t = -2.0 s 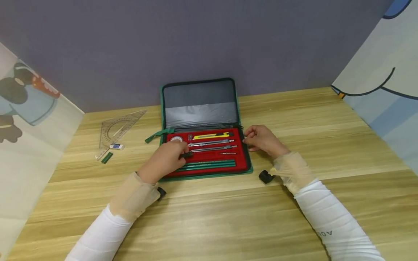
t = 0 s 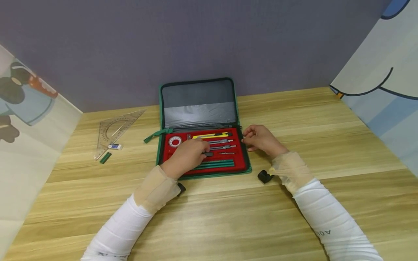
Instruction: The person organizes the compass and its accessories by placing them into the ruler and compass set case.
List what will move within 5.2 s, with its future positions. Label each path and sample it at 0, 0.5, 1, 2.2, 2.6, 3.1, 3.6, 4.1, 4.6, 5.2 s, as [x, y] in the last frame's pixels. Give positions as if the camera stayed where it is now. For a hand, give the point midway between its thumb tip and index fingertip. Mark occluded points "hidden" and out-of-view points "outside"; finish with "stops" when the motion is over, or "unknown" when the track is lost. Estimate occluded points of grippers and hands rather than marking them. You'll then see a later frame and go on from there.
small green lead case: [105, 157] [105, 157] [105, 157] hidden hidden [106, 156] [109, 157] [111, 156] [119, 152] [140, 151]
left hand: [208, 155] [207, 155] [192, 156] [126, 157] [112, 156] [108, 157] [108, 159] [111, 158] [119, 155] [141, 153]

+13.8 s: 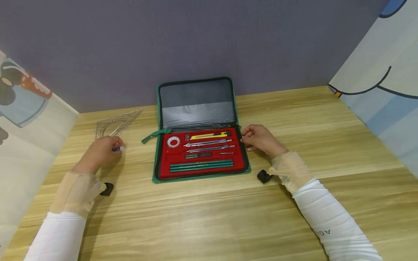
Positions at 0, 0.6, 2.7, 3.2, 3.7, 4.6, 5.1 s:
blue and white eraser: [118, 149] [123, 150] [173, 156] stops
left hand: [120, 149] [125, 151] [179, 157] [180, 158] unknown

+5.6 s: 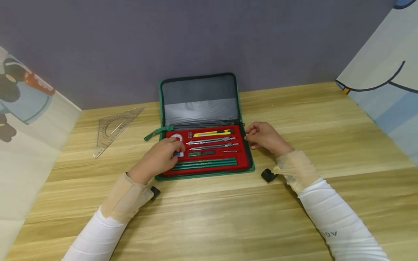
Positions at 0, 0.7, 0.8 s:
left hand: [181, 155] [173, 148] unknown

